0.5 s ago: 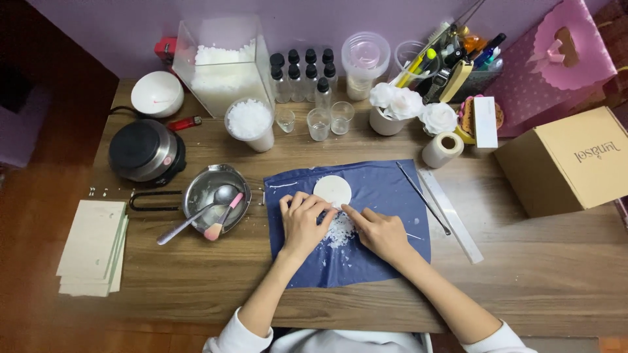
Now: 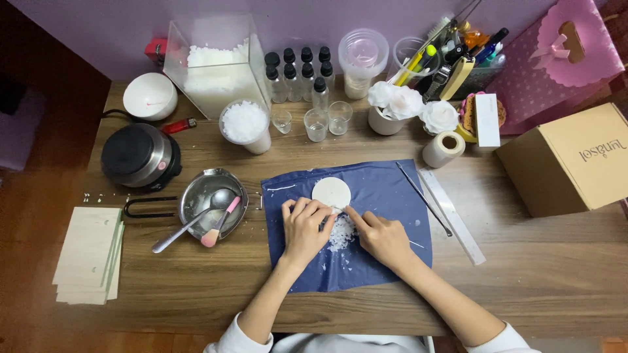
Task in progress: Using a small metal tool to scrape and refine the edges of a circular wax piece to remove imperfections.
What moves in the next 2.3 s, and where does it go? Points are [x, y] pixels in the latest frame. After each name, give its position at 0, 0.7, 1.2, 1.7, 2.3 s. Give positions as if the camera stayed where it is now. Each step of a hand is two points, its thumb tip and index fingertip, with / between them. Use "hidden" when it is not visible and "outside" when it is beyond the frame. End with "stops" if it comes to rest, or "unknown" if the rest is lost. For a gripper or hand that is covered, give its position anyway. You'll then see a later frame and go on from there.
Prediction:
thin metal scraping tool: [341, 212] [344, 213] [349, 211] [375, 228] [375, 228]
thin metal tool with curved tip: [424, 199] [424, 199] [424, 199] [424, 199] [415, 179]
left hand: [333, 214]/[331, 216] [334, 216]/[332, 216] [323, 210]/[322, 208] [324, 206]/[322, 201] [329, 211]/[328, 203]
right hand: [365, 223]/[348, 210] [368, 227]/[352, 215] [361, 217]/[358, 215] [379, 202]/[383, 199] [411, 177]/[420, 178]

